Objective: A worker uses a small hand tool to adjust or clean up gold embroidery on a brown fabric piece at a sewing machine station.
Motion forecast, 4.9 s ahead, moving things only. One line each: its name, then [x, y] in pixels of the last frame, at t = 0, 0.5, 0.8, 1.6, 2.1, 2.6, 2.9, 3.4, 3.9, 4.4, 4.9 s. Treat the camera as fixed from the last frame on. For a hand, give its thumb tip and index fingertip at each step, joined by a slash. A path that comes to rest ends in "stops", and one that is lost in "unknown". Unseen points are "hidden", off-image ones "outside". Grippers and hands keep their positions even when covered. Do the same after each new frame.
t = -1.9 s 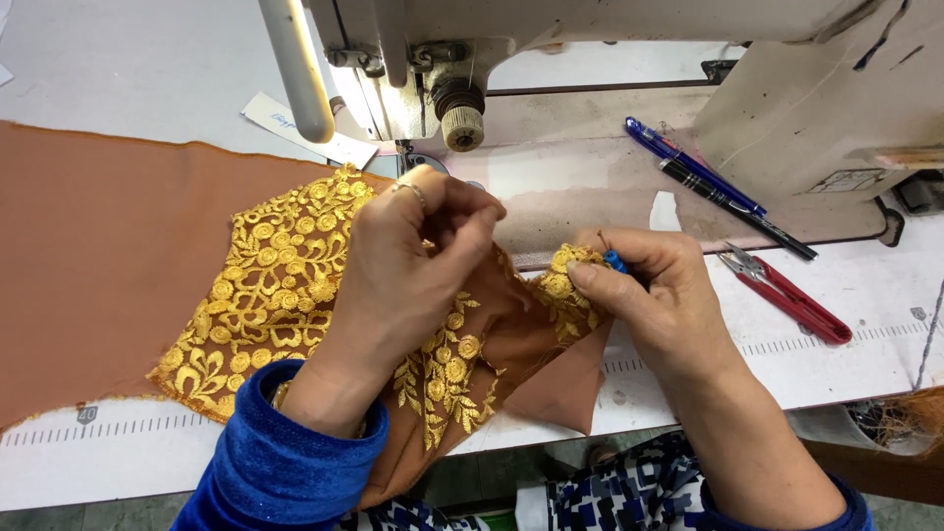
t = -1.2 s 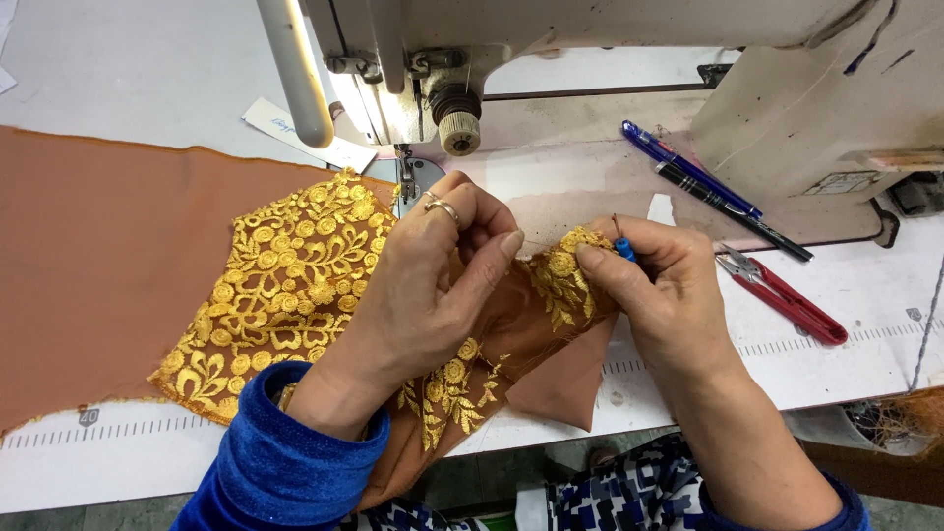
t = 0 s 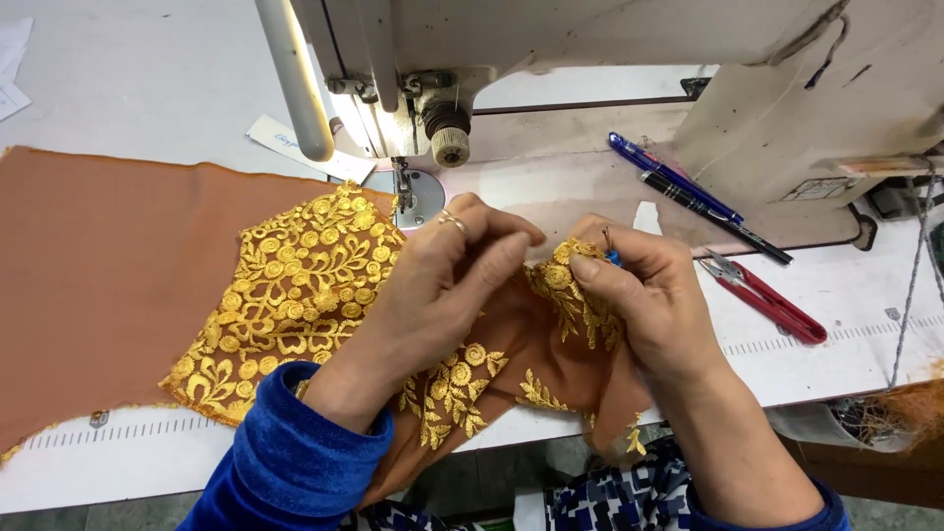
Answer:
left hand: [523, 241]/[540, 243] [536, 269]/[533, 267] [515, 273]/[514, 279] [500, 243]/[506, 250] [483, 221]/[494, 231] [497, 230]/[487, 240] [534, 262]/[529, 259] [520, 261]/[519, 267] [498, 242]/[501, 251] [478, 229]/[473, 239] [468, 223]/[460, 236]
right hand: [575, 258]/[573, 287] [565, 254]/[555, 263] [550, 267]/[550, 267] [552, 266]/[555, 270] [551, 264]/[558, 268] [548, 265]/[554, 275] [549, 267]/[557, 275] [549, 269]/[565, 286] [546, 269]/[566, 288] [547, 270]/[568, 287] [546, 270]/[556, 284]

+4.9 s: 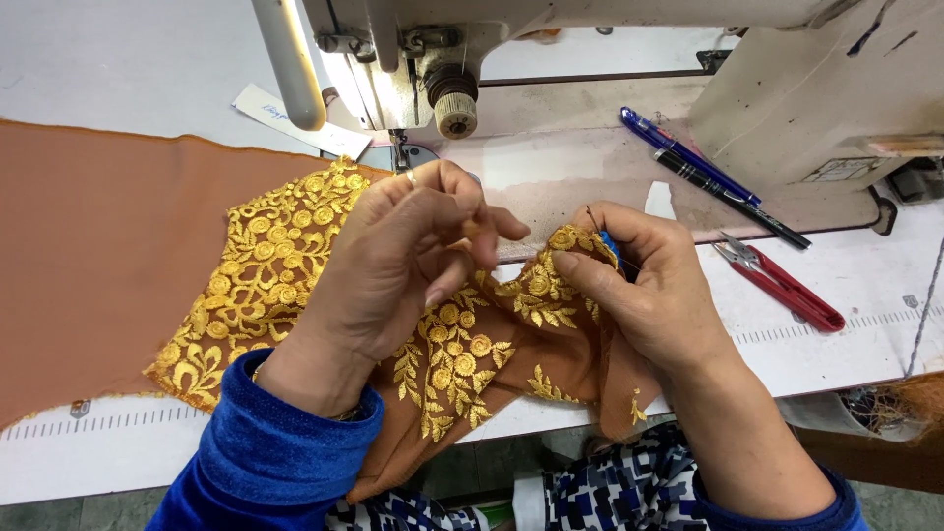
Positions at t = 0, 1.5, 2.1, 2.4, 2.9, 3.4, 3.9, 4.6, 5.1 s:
blue seam ripper: [609, 245] hidden [593, 270] [588, 272] [587, 263] [586, 255] [585, 246] [595, 240] [592, 247]
left hand: [473, 202]/[464, 216] [515, 243]/[517, 257] [521, 248]/[525, 260] [514, 238]/[515, 256] [511, 233]/[511, 248] [514, 236]/[514, 252] [515, 237]/[515, 250] [519, 253]/[515, 260] [510, 245]/[507, 255]
right hand: [554, 254]/[564, 268] [643, 195]/[625, 176] [538, 259]/[546, 275] [537, 260]/[544, 253] [544, 278]/[521, 232] [536, 273]/[520, 233] [535, 259]/[535, 260] [542, 243]/[548, 251] [532, 262]/[543, 261]

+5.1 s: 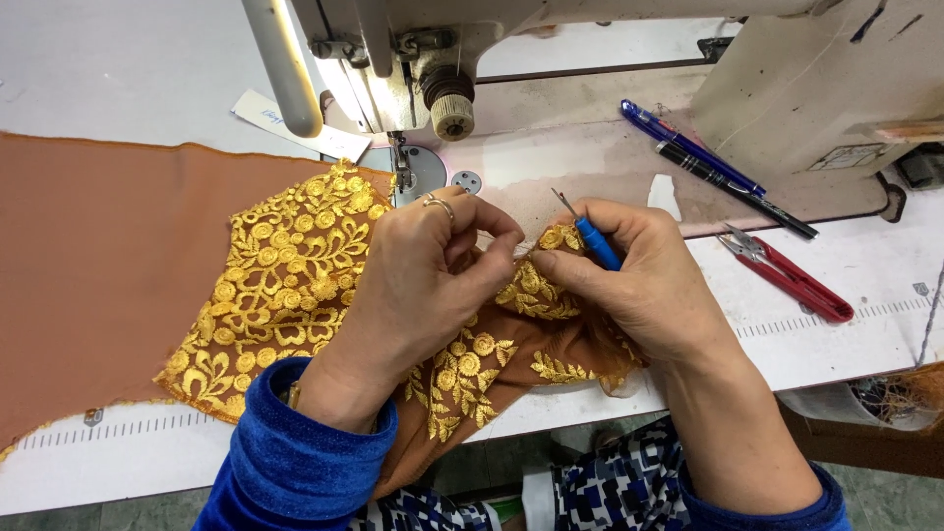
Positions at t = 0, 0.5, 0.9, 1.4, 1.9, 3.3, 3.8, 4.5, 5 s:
blue seam ripper: [593, 239] [590, 240] [624, 182] [604, 318] [604, 317] hidden [525, 235] [597, 250] [599, 279]
left hand: [509, 239]/[507, 250] [516, 251]/[508, 251] [493, 252]/[498, 256] [497, 249]/[501, 251] [495, 251]/[502, 252] [504, 242]/[510, 246] [520, 257]/[520, 269] [504, 237]/[501, 242] [508, 233]/[512, 243]
right hand: [533, 256]/[544, 254] [531, 257]/[546, 263] [622, 203]/[581, 191] [542, 271]/[524, 245] [543, 271]/[524, 247] [543, 258]/[510, 224] [542, 237]/[539, 283] [534, 246]/[539, 251] [569, 259]/[547, 226]

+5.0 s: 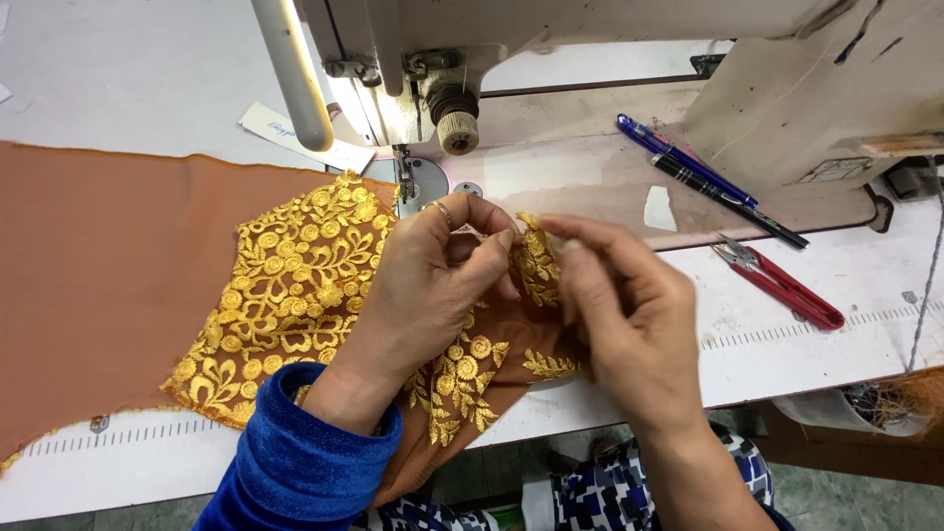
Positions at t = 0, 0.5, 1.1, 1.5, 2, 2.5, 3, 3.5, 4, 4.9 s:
blue seam ripper: [598, 282] [600, 312] [596, 308] hidden hidden hidden [639, 232] [635, 230] [625, 229] [648, 228]
left hand: [510, 238]/[514, 247] [512, 238]/[513, 247] [522, 244]/[515, 253] [518, 257]/[518, 257] [519, 258]/[517, 256] [520, 260]/[520, 260] [514, 250]/[515, 253] [493, 215]/[493, 222] [446, 177]/[452, 193] [492, 205]/[487, 218]
right hand: [569, 263]/[547, 231] [539, 265]/[526, 227] [546, 256]/[529, 231] [543, 250]/[528, 233] [541, 256]/[529, 229] [544, 252]/[532, 240] [591, 209]/[592, 194] [584, 231]/[596, 222] [575, 235]/[592, 223] [585, 239]/[609, 225]

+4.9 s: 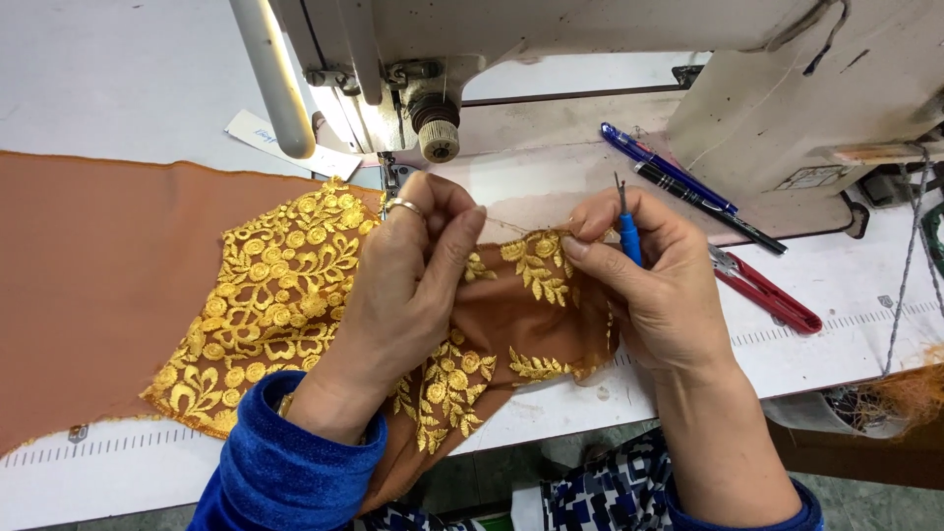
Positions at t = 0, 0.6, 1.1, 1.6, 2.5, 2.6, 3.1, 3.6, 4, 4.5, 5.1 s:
blue seam ripper: [628, 236] [613, 246] [607, 251] [608, 249] [611, 246] [616, 244] [603, 255] [608, 251] [663, 229] hidden hidden
left hand: [476, 213]/[472, 226] [462, 215]/[450, 227] [483, 217]/[468, 230] [507, 252]/[498, 250] [472, 215]/[459, 233] [494, 239]/[468, 255] [515, 247]/[525, 228] [506, 247]/[497, 246] [506, 240]/[497, 254] [508, 234]/[505, 243] [513, 242]/[508, 244]
right hand: [567, 247]/[591, 233] [553, 248]/[562, 243] [546, 254]/[550, 251] [547, 250]/[551, 247] [552, 245]/[556, 237] [557, 242]/[561, 234] [542, 252]/[546, 248] [547, 247]/[552, 243] [637, 217]/[629, 179] [645, 248]/[612, 232] [533, 266]/[510, 230]

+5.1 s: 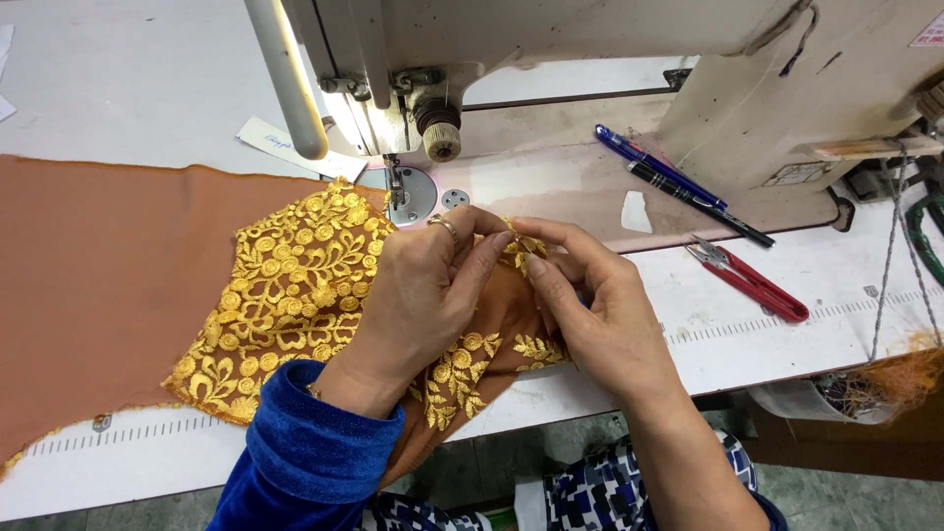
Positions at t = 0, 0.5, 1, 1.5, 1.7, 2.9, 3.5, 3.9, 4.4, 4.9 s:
brown fabric with gold embroidery: [448, 363] [454, 369] [455, 381] [389, 307] stops
blue seam ripper: hidden [525, 231] [614, 213] [860, 330] [818, 365] [854, 394] [893, 405] [835, 387] [848, 384] [888, 393]
left hand: [508, 238]/[504, 240] [504, 265]/[522, 247] [535, 273]/[554, 271] [725, 258]/[787, 284] [737, 261]/[814, 282] [777, 301]/[802, 316] [764, 340]/[811, 298] [770, 361]/[796, 290] [739, 335]/[763, 287] [723, 331]/[747, 292]
right hand: [527, 260]/[505, 227] [535, 249]/[512, 253] [624, 221]/[587, 230] [873, 351]/[822, 308] [841, 387]/[795, 338] [810, 367]/[797, 350] [856, 374]/[840, 354] [809, 368]/[792, 357] [819, 359]/[795, 352] [855, 373]/[837, 364]

